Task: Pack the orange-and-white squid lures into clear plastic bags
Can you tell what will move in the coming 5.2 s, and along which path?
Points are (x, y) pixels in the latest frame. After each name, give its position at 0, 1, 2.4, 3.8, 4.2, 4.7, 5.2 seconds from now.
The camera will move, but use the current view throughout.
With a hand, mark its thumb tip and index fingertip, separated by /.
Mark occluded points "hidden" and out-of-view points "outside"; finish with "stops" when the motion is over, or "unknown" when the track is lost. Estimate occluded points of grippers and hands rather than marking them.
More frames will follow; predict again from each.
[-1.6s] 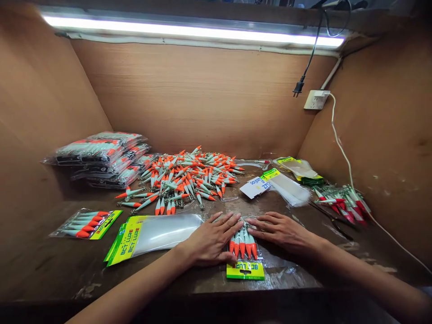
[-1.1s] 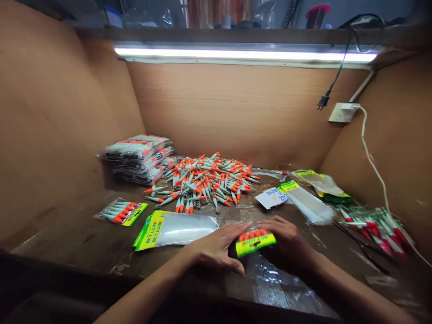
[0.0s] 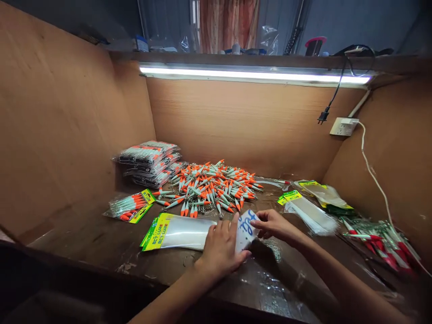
folded white card with blue lettering: (246, 230) (252, 229) (254, 242) (261, 252) (260, 252) (250, 229) (247, 232)
orange-and-white squid lure: hidden (249, 182) (252, 251) (259, 263) (257, 262) (251, 237) (250, 241)
orange-and-white squid lure: hidden hidden (218, 191) (260, 254) (258, 255) (251, 231) (252, 236)
orange-and-white squid lure: hidden hidden hidden hidden (227, 202) (270, 200) (261, 234)
orange-and-white squid lure: hidden hidden hidden hidden hidden (265, 205) (259, 226)
left hand: (250, 254)/(239, 214) (241, 247)/(245, 214) (242, 256)/(249, 224) (246, 266)/(253, 232) (243, 264)/(251, 232) (239, 243)/(243, 217) (239, 243)/(246, 218)
right hand: (252, 215)/(253, 217) (248, 181)/(249, 187) (222, 195)/(220, 192) (244, 199)/(245, 204) (230, 203)/(231, 204) (273, 203)/(273, 204) (266, 228)/(263, 227)

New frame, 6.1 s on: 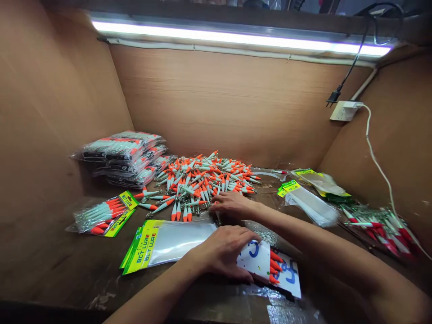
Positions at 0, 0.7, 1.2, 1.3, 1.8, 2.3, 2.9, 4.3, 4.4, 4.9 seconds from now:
folded white card with blue lettering: (267, 265) (261, 238) (266, 239) (264, 237) (250, 241) (266, 240) (276, 235) (289, 266) stops
clear lure bag with yellow-green header: (172, 243) (172, 243) (172, 243) (172, 243) (172, 243) (177, 241) (174, 228) (244, 234) stops
orange-and-white squid lure: (271, 280) (267, 252) (273, 253) (273, 251) hidden hidden hidden hidden hidden hidden
orange-and-white squid lure: (272, 272) (267, 246) (273, 246) (272, 243) hidden hidden hidden hidden hidden hidden
orange-and-white squid lure: (273, 265) (267, 239) (273, 238) (272, 237) hidden hidden hidden hidden hidden hidden
orange-and-white squid lure: (274, 257) (267, 233) (272, 232) (271, 231) hidden hidden hidden hidden hidden hidden
orange-and-white squid lure: (218, 214) (284, 211) (273, 225) (270, 224) hidden hidden hidden hidden hidden hidden
left hand: (254, 282)/(263, 243) (248, 257)/(254, 224) (251, 256)/(259, 223) (252, 258)/(257, 223) (240, 251)/(241, 221) (190, 219)/(192, 220) (209, 208)/(212, 208) (277, 285)/(270, 253) (277, 280)/(270, 256) (266, 254)/(265, 258)
right hand: (223, 208)/(213, 210) (293, 217)/(285, 214) (279, 227)/(276, 225) (271, 224)/(267, 222) (256, 257)/(246, 226) (275, 267)/(256, 243) (288, 251)/(286, 233) (306, 288)/(298, 258) (304, 286)/(297, 256) (305, 287)/(298, 249)

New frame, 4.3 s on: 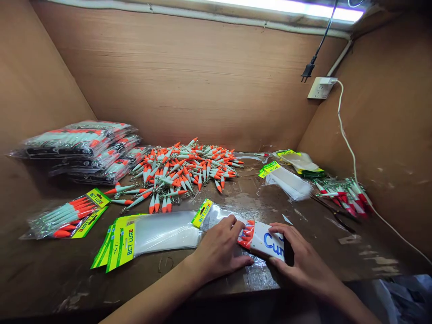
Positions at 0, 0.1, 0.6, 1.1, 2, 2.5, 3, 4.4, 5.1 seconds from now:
folded white card with blue lettering: (265, 240) (266, 240) (266, 240) (264, 239) (264, 221) (206, 170) (212, 186) (264, 180) (264, 180)
clear lure bag with yellow-green header: (219, 219) (220, 219) (220, 219) (220, 220) (215, 220) (211, 199) (216, 216) (236, 206) (234, 212)
left hand: (251, 259)/(246, 232) (252, 255)/(245, 235) (242, 234)/(242, 237) (245, 241)/(251, 240) (268, 244)/(264, 205) (223, 189)/(225, 170) (199, 187)/(224, 178) (235, 199)/(230, 198) (235, 202)/(231, 201)
right hand: (278, 257)/(272, 233) (276, 255)/(270, 231) (277, 256)/(272, 225) (273, 254)/(264, 221) (274, 236)/(264, 213) (274, 213)/(272, 191) (213, 177)/(208, 171) (240, 202)/(238, 203) (254, 189)/(256, 177)

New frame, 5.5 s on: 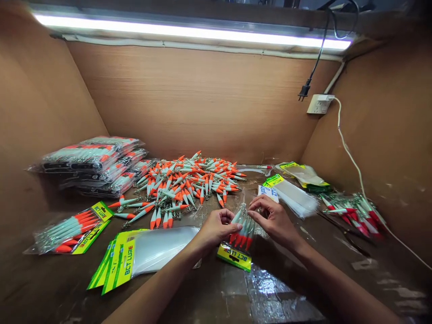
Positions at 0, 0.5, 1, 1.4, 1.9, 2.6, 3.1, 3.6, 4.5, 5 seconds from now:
clear lure bag with yellow-green header: (240, 238) (241, 242) (241, 242) (241, 241) (243, 245) (244, 251) (247, 261) (241, 239) (241, 259) (235, 260)
left hand: (244, 227)/(236, 223) (245, 230)/(240, 228) (247, 230)/(241, 233) (246, 232)/(236, 229) (248, 237)/(246, 222) (237, 211)/(242, 217) (233, 220)/(237, 229) (230, 204)/(235, 205) (239, 223)/(238, 228) (242, 244)/(242, 217)
right hand: (251, 211)/(250, 212) (250, 216)/(248, 217) (250, 217)/(248, 219) (249, 221)/(246, 222) (249, 218)/(247, 217) (249, 210)/(248, 212) (235, 212)/(233, 214) (309, 170)/(301, 170) (248, 224)/(245, 226) (248, 228)/(241, 228)

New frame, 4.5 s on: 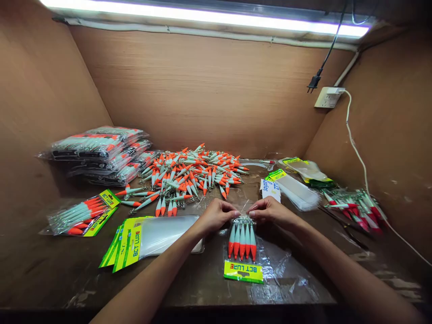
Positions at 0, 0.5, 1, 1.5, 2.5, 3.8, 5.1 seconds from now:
folded white card with blue lettering: (271, 190) (271, 190) (271, 190) (271, 190) (271, 188) (239, 235) (241, 223)
clear lure bag with yellow-green header: (242, 247) (236, 247) (235, 252) (233, 251) (74, 215) stops
orange-and-white squid lure: hidden hidden hidden hidden hidden (206, 187) (244, 233)
left hand: (242, 213)/(240, 218) (244, 232)/(244, 207) (234, 248)/(241, 226) (233, 229)/(234, 222) (115, 211)/(113, 194) (251, 258)/(228, 218) (228, 242)/(238, 211)
right hand: (250, 214)/(247, 216) (249, 218)/(243, 218) (261, 239)/(245, 231) (245, 229)/(243, 223) (275, 194)/(269, 188) (206, 187)/(208, 191) (234, 172)/(232, 173)

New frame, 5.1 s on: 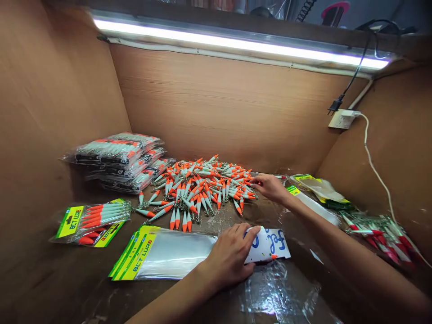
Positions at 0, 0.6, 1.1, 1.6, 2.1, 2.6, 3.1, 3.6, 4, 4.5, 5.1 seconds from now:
folded white card with blue lettering: (266, 245) (266, 250) (265, 247) (261, 239) (260, 236) (264, 238) (260, 233) (259, 237) (265, 241) (265, 241) (263, 244)
orange-and-white squid lure: (271, 257) (271, 263) (272, 260) (268, 250) (274, 247) (270, 250) (267, 243) (271, 247) (272, 252) stops
orange-and-white squid lure: hidden hidden hidden (254, 175) (271, 233) (269, 243) (266, 237) (271, 241) (271, 246) stops
orange-and-white squid lure: hidden hidden hidden hidden hidden (246, 182) (262, 190) (268, 233) (269, 239) stops
orange-and-white squid lure: hidden hidden hidden hidden hidden hidden hidden hidden (246, 185) (269, 189) (269, 211)
left hand: (253, 266)/(262, 231) (254, 269)/(262, 233) (255, 270)/(261, 231) (251, 261)/(256, 223) (251, 255)/(257, 217) (250, 258)/(257, 218) (249, 254)/(251, 214) (249, 256)/(254, 215) (249, 261)/(255, 218) (249, 260)/(255, 217) (251, 265)/(256, 222)
right hand: (254, 187)/(251, 188) (239, 181)/(241, 182) (225, 175)/(227, 172) (256, 177)/(259, 179) (273, 230)/(272, 231) (246, 182)/(246, 179) (269, 189)/(265, 188) (267, 228)/(264, 230) (244, 185)/(246, 187) (272, 182)/(272, 181) (280, 207)/(279, 208)

